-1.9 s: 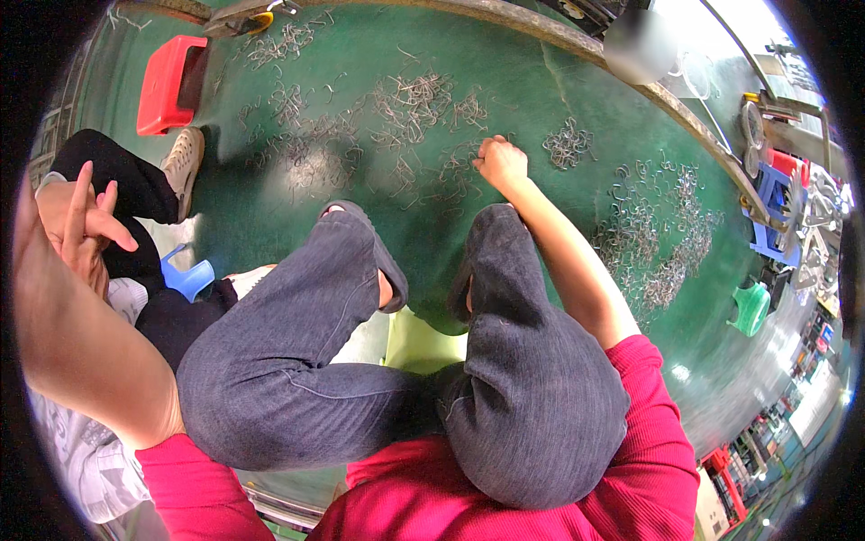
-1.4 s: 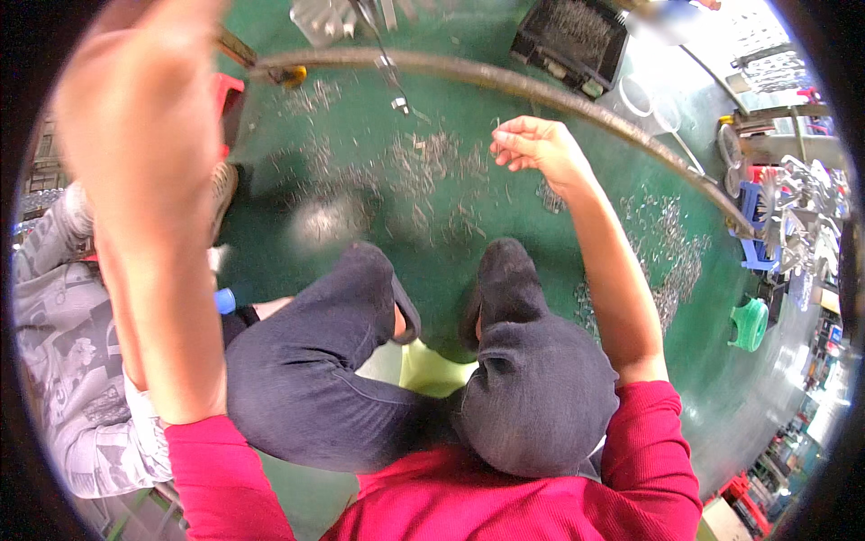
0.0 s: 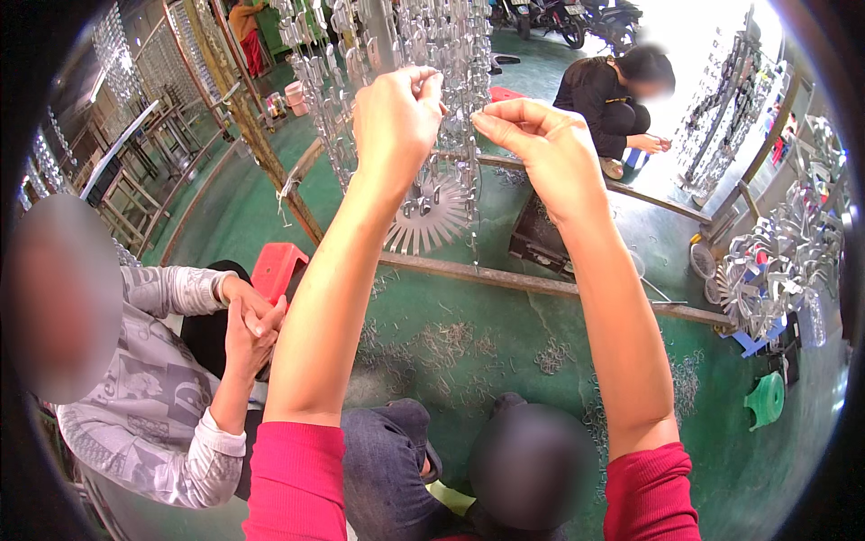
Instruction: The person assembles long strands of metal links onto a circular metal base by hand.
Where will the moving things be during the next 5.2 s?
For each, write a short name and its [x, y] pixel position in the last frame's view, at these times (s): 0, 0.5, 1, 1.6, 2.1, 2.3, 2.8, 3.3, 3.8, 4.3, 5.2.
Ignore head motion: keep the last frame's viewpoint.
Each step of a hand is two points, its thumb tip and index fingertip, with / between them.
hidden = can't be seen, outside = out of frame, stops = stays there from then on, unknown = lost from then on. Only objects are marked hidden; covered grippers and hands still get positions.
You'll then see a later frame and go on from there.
long strand of metal links: [468, 142] [478, 124] [493, 119] [481, 115] [478, 115] [472, 111] [461, 126] [471, 197] hidden hidden hidden
small wire hook: [470, 115] [481, 89] [499, 86] [488, 74] [473, 75] [465, 70] [446, 63] hidden hidden hidden hidden
left hand: [439, 79]/[430, 75] [466, 56]/[457, 61] [467, 62]/[473, 70] [436, 44]/[432, 51] [454, 49]/[451, 48] [452, 50]/[448, 51] [440, 51]/[437, 54] [431, 146]/[425, 157] [404, 317]/[403, 311] [383, 313]/[388, 315] [349, 318]/[354, 315]
right hand: [478, 123]/[483, 118] [488, 93]/[493, 90] [506, 90]/[510, 85] [492, 82]/[497, 78] [482, 77]/[487, 72] [474, 72]/[480, 68] [460, 71]/[466, 71] [483, 86]/[488, 77] [515, 264]/[515, 260] [471, 349]/[467, 339] [452, 366]/[449, 364]

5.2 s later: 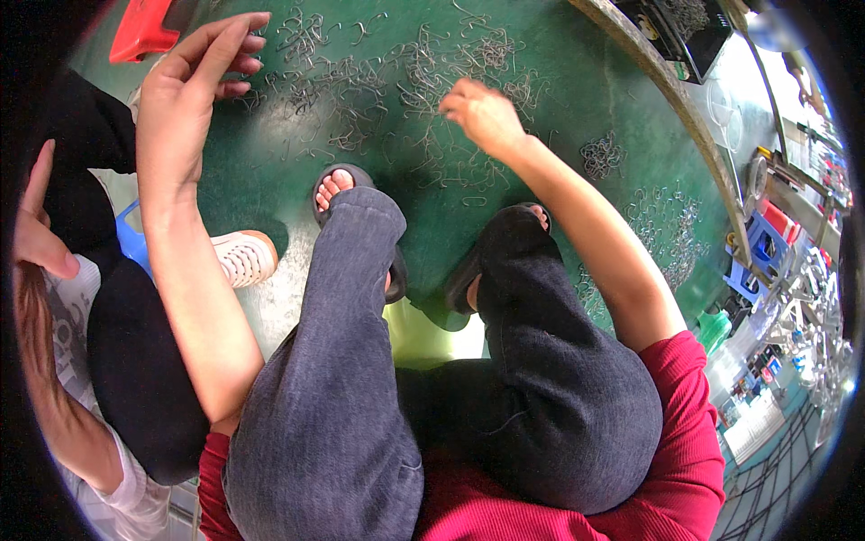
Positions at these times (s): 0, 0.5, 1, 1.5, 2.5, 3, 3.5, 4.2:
small bent wire hooks: hidden hidden [442, 125] [419, 129] [396, 125] [396, 122] [449, 92] hidden
left hand: [238, 31]/[258, 19] [243, 34]/[262, 23] [367, 103]/[369, 88] [407, 121]/[408, 120] [396, 121]/[394, 130] [393, 116]/[395, 121] [425, 87]/[427, 78] unknown
right hand: [454, 113]/[450, 109] [438, 143]/[431, 140] [444, 128]/[444, 123] [433, 141]/[435, 131] [453, 87]/[454, 78] [453, 92]/[457, 85] [462, 95]/[467, 94] unknown

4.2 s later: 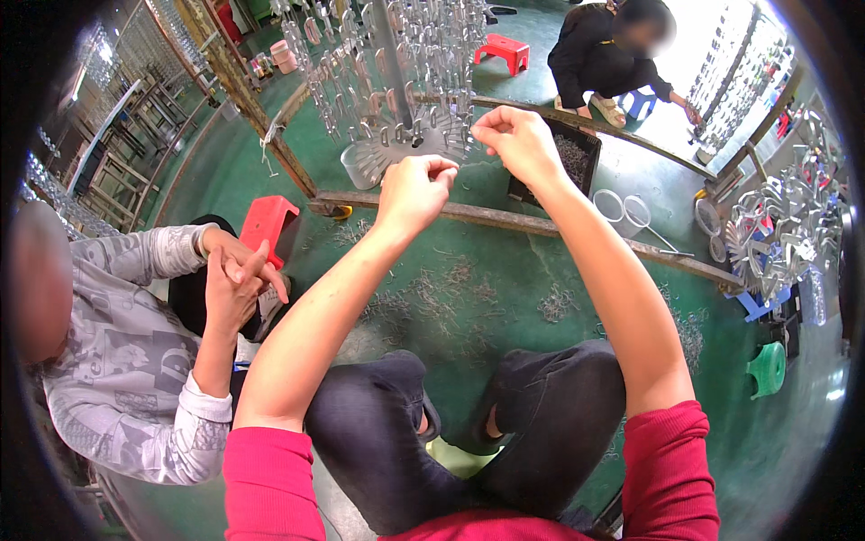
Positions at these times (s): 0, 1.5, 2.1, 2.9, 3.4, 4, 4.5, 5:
long strand of metal links: [470, 74] [461, 99] [457, 103] [467, 103] [466, 105] [460, 107] stops
small bent wire hooks: [469, 133] [458, 147] [460, 148] [452, 145] [460, 153] [454, 152] [454, 163] [452, 168]
left hand: [455, 176]/[448, 167] [452, 149]/[444, 141] [455, 151]/[449, 140] [448, 152]/[445, 144] [454, 154]/[452, 146] [447, 153]/[448, 143] [450, 167]/[446, 158] [457, 176]/[451, 177]
right hand: [477, 135]/[481, 134] [460, 155]/[466, 153] [455, 160]/[461, 157] [480, 151]/[477, 144] [463, 158]/[467, 158] [457, 160]/[460, 161] [458, 162]/[460, 161] [451, 160]/[461, 152]

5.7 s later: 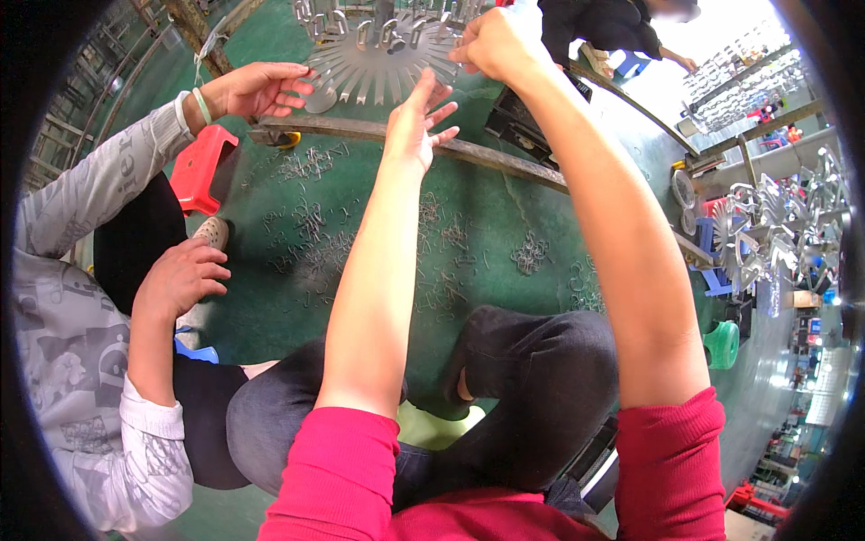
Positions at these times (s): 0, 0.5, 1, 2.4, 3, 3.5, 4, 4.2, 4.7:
hanging metal rack with circular spoked base: [384, 38] [375, 36] [381, 27] [383, 35] [387, 9] [389, 30] [386, 37] [384, 36] [377, 38]
long strand of metal links: [469, 16] [469, 11] [475, 4] [480, 6] outside outside [477, 8] stops
left hand: [424, 75]/[436, 89] [425, 73]/[431, 86] [434, 81]/[442, 91] [442, 83]/[456, 101] [447, 89]/[451, 100] [437, 79]/[440, 94] [432, 78]/[436, 93] [427, 76]/[433, 94] [424, 76]/[429, 92]
right hand: [453, 56]/[467, 56] [446, 55]/[467, 59] [447, 61]/[461, 64] [451, 62]/[472, 65] [455, 68]/[463, 67] [452, 63]/[469, 64] [443, 66]/[460, 63] stops

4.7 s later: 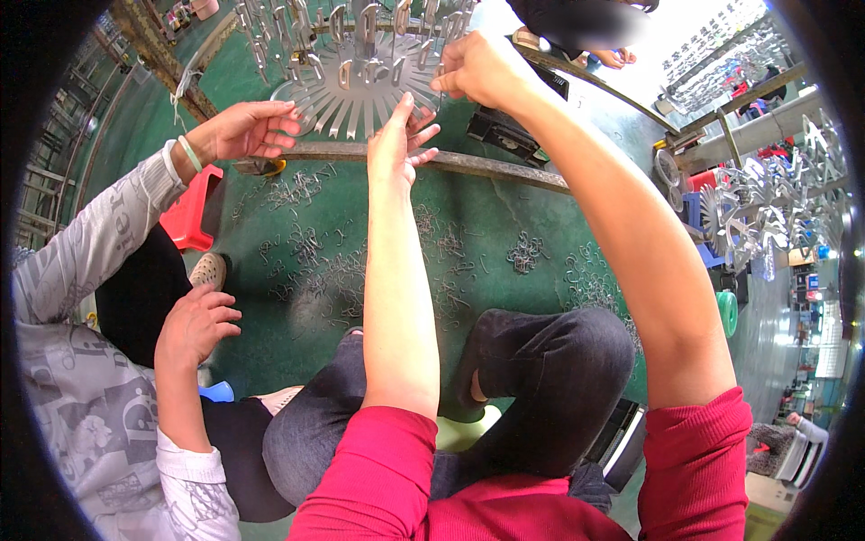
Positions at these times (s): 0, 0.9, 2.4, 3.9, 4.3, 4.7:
hanging metal rack with circular spoked base: [362, 61] [367, 61] [366, 66] outside outside outside
long strand of metal links: [456, 22] [455, 30] [454, 30] outside outside outside
left hand: [413, 96]/[418, 110] [404, 99]/[411, 106] [408, 99]/[414, 106] [403, 116]/[407, 119] [401, 119]/[401, 122] [404, 124]/[403, 126]
right hand: [431, 92]/[445, 80] [436, 91]/[451, 87] [434, 91]/[450, 89] [470, 32]/[475, 23] [452, 24]/[459, 21] [457, 1]/[466, 7]

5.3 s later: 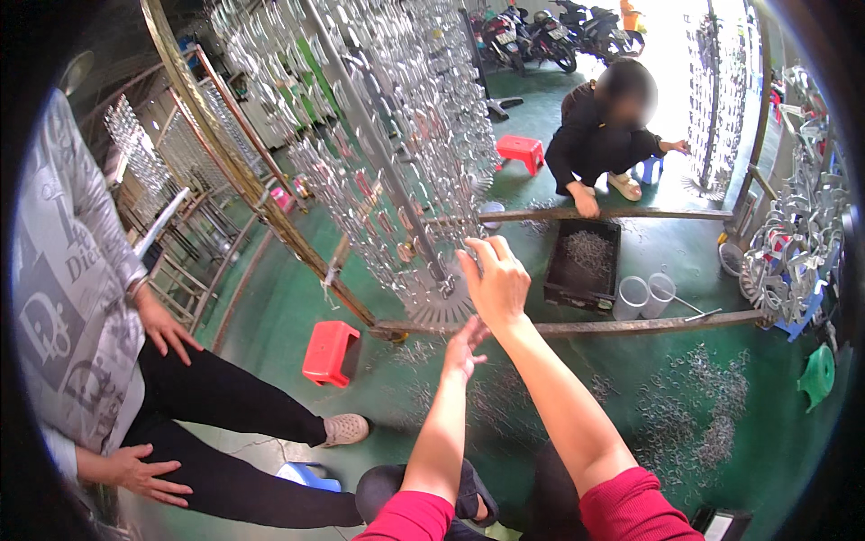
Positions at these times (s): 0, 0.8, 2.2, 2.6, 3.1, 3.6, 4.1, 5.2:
hanging metal rack with circular spoked base: [389, 183] [389, 183] [395, 211] [406, 215] [398, 191] [400, 181] [402, 173] [396, 171]
left hand: [473, 320]/[480, 320] [559, 443]/[561, 447] [419, 320]/[423, 318] [417, 319]/[420, 318] [416, 318]/[421, 317] [424, 319]/[430, 317] stops
right hand: [466, 255]/[475, 245] [547, 265]/[555, 258] [522, 302]/[522, 301] [525, 298]/[526, 297] [522, 256]/[522, 254] [410, 103]/[413, 97] [368, 114]/[389, 101] [366, 77]/[389, 68]

